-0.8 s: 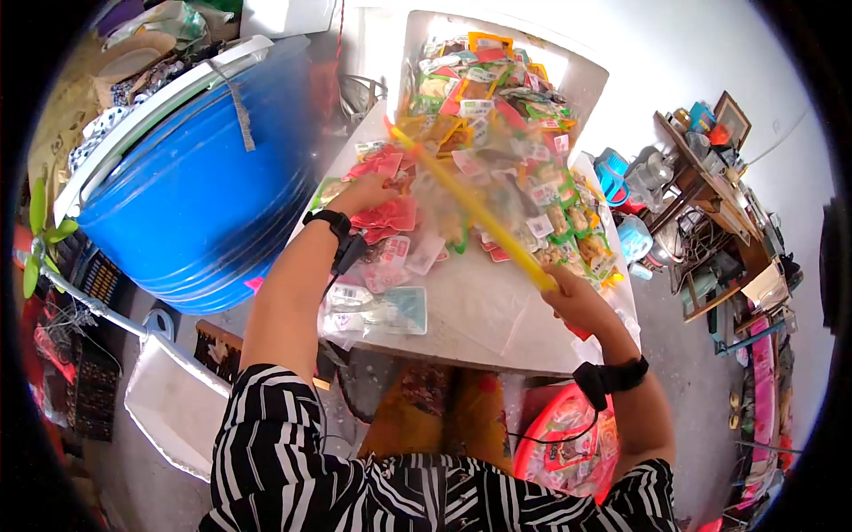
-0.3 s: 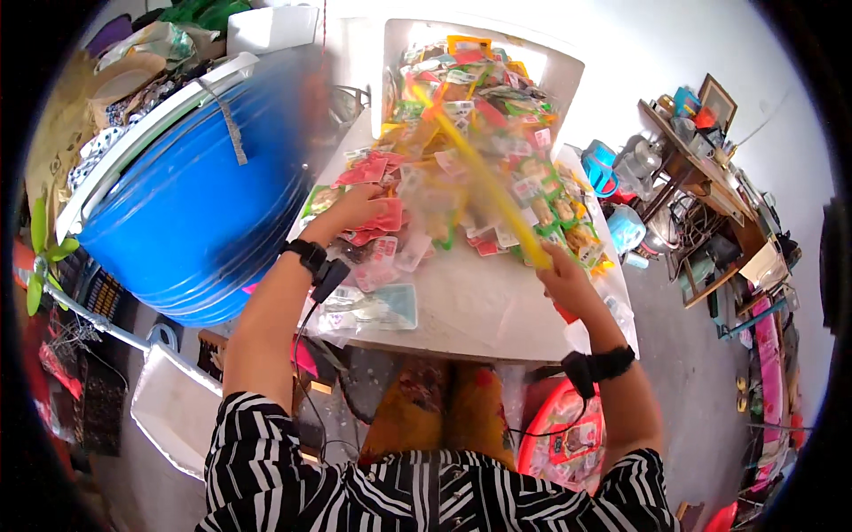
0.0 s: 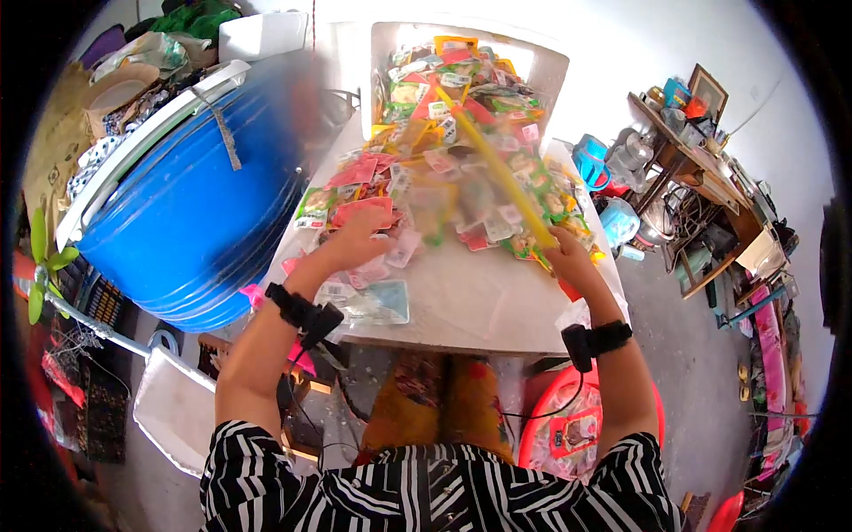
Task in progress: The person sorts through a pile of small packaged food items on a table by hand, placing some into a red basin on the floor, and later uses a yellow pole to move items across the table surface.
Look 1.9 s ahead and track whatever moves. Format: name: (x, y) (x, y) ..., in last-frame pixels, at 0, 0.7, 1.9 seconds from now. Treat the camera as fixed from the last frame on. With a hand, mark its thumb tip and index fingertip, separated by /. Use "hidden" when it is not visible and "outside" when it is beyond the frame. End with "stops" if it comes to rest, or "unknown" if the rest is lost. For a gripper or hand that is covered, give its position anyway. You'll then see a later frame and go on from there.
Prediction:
yellow pole: (501, 173) (524, 195) (476, 166)
left hand: (392, 248)/(397, 225) (438, 412)/(442, 393) (427, 417)/(429, 405)
right hand: (544, 251)/(548, 228) (553, 307)/(559, 287) (517, 238)/(518, 219)

